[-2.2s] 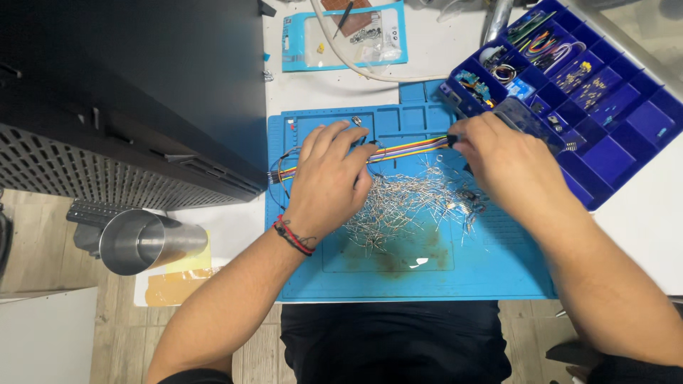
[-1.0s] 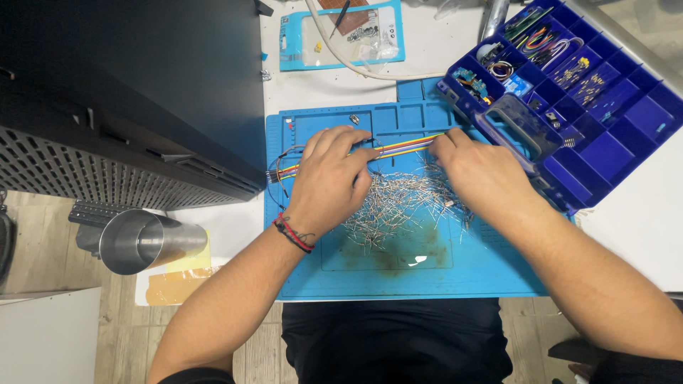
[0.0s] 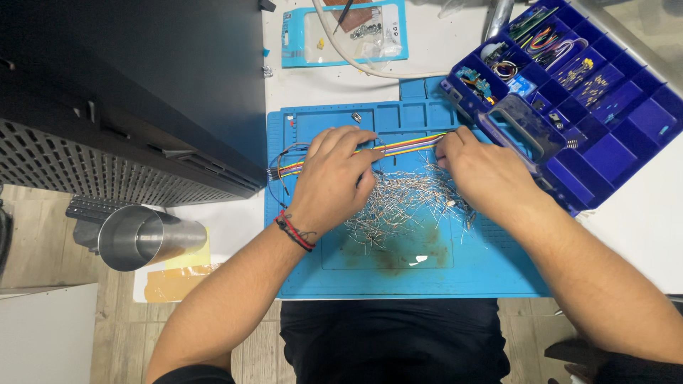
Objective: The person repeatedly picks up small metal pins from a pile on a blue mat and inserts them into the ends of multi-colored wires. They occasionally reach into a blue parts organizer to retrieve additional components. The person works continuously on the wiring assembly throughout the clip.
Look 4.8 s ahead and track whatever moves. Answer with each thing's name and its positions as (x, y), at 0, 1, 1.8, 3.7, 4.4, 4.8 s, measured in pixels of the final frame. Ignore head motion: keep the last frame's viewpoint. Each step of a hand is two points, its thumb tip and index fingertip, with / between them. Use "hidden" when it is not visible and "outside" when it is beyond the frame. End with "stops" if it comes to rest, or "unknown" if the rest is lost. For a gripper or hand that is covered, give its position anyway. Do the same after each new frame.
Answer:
left hand: (365, 167)/(380, 155) (370, 166)/(383, 156) (374, 170)/(394, 162) unknown
right hand: (444, 156)/(452, 155) (450, 168)/(448, 156) (567, 78)/(566, 68) (197, 353)/(222, 330) (197, 352)/(218, 327) (299, 292)/(323, 270)

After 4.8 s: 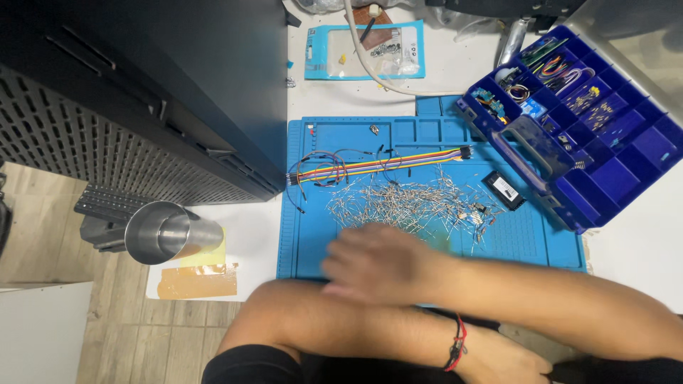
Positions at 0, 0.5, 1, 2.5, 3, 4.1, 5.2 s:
small black case with white label: (504, 190) (502, 189) (499, 185) (606, 198) (581, 195) stops
left hand: (523, 383)/(506, 379) outside/(501, 379) (512, 373)/(516, 376) (442, 229)/(456, 227) (442, 229)/(456, 226) (390, 227)/(386, 169) (415, 185)/(412, 171)
right hand: (321, 291)/(344, 272) (494, 198)/(512, 195) (512, 201)/(514, 183) (599, 199)/(627, 197) (597, 206)/(616, 198) (439, 281)/(431, 243) (414, 193)/(412, 190)

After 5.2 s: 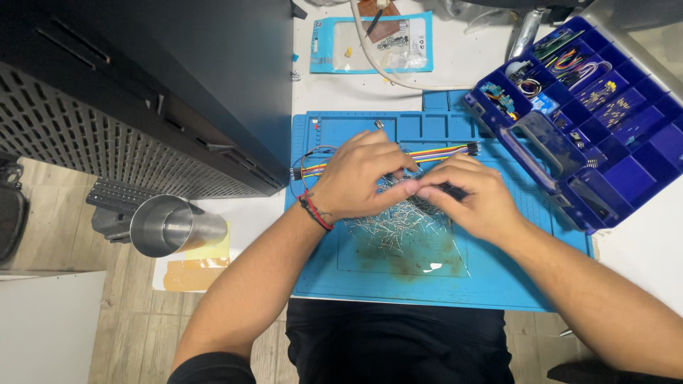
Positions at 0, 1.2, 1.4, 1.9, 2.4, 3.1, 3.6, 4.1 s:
tiny component with metal leads: (418, 185) (434, 175) (434, 178) (434, 186) (436, 180) (441, 187) stops
left hand: (419, 185)/(416, 171) (428, 180)/(432, 169) (427, 180)/(432, 173) (428, 181)/(433, 180) (428, 179)/(435, 175) (431, 185)/(435, 186) (437, 188)/(444, 186) (431, 184)/(439, 185)
right hand: (419, 192)/(417, 189) (434, 181)/(438, 177) (435, 180)/(439, 176) (432, 189)/(439, 186) (435, 183)/(441, 181) (440, 187)/(448, 188) (439, 187)/(446, 187) (443, 181)/(448, 181)

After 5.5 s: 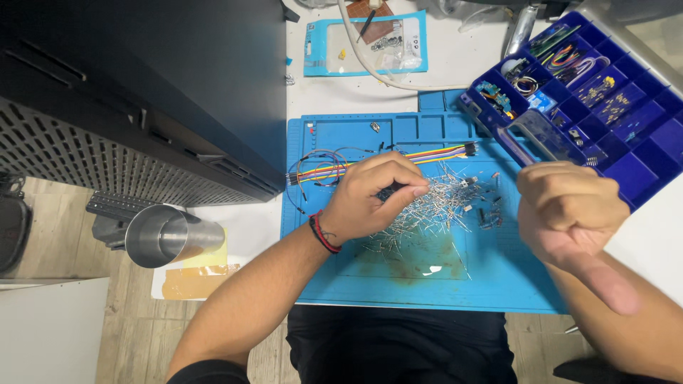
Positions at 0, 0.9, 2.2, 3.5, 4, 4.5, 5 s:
left hand: (422, 188)/(423, 188) (430, 187)/(426, 188) (429, 190)/(437, 190) (412, 180)/(421, 171) (390, 175)/(390, 173) (393, 165)/(392, 149) (396, 166)/(397, 155)
right hand: (613, 298)/(556, 226) (439, 187)/(441, 185) (445, 186)/(446, 186) (615, 87)/(638, 55) (439, 199)/(440, 184) (432, 174)/(425, 148) (432, 164)/(437, 159)

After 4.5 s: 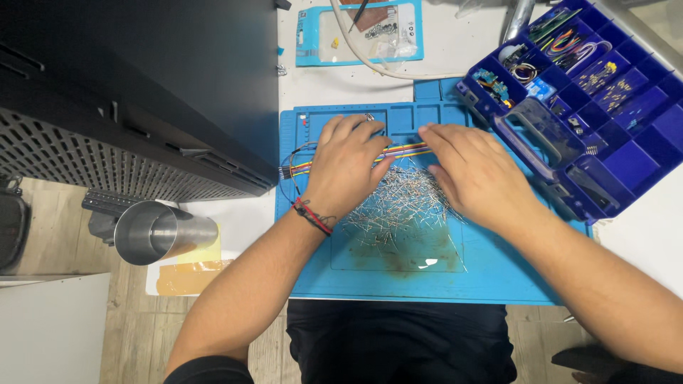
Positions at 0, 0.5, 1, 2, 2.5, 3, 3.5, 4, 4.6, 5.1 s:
multicolored ribbon cable: (396, 151) (403, 154) (396, 157) (415, 149) stops
blue jumper wire: hidden hidden (403, 131) (424, 153) (429, 151) (439, 166) (419, 166) (426, 163) (427, 172) (428, 169)
left hand: (389, 157)/(387, 140) (391, 157)/(392, 146) (394, 142)/(397, 136) (406, 154)/(410, 149) (393, 164)/(402, 150) (430, 187)/(445, 180) (424, 180)/(433, 167) (418, 167)/(431, 155) (424, 182)/(430, 178) (418, 172)/(429, 164)
right hand: (428, 165)/(421, 138) (428, 155)/(433, 150) (430, 154)/(430, 142) (442, 147)/(442, 147) (448, 145)/(455, 141) (452, 142)/(455, 142) (426, 166)/(429, 168) (433, 175)/(430, 177) (435, 165)/(425, 167) (434, 167)/(430, 166)

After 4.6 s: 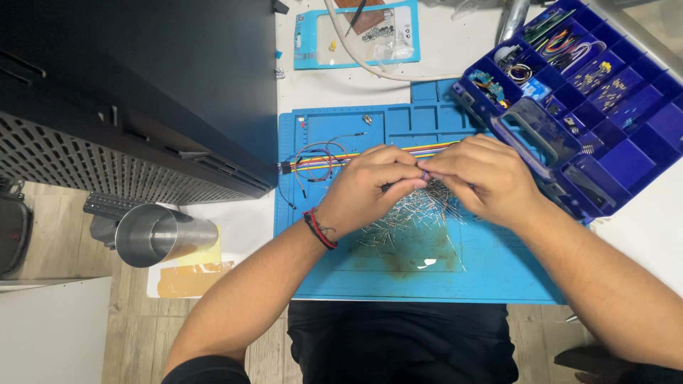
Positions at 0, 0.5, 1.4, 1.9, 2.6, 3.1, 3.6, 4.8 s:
blue jumper wire: (425, 174) (426, 170) (422, 168) (420, 168) (421, 165) (424, 170) (425, 171) (539, 91)
left hand: (422, 183)/(428, 179) (416, 173)/(426, 166) (414, 173)/(420, 167) (411, 166)/(417, 159) (413, 169)/(414, 161) (420, 175)/(421, 163) (416, 173)/(425, 166) (425, 189)/(422, 176)
right hand: (432, 167)/(422, 168) (432, 169)/(427, 168) (433, 164)/(433, 160) (428, 172)/(426, 164) (426, 168)/(424, 162) (426, 167)/(423, 167) (428, 169)/(427, 169) (541, 85)/(550, 78)

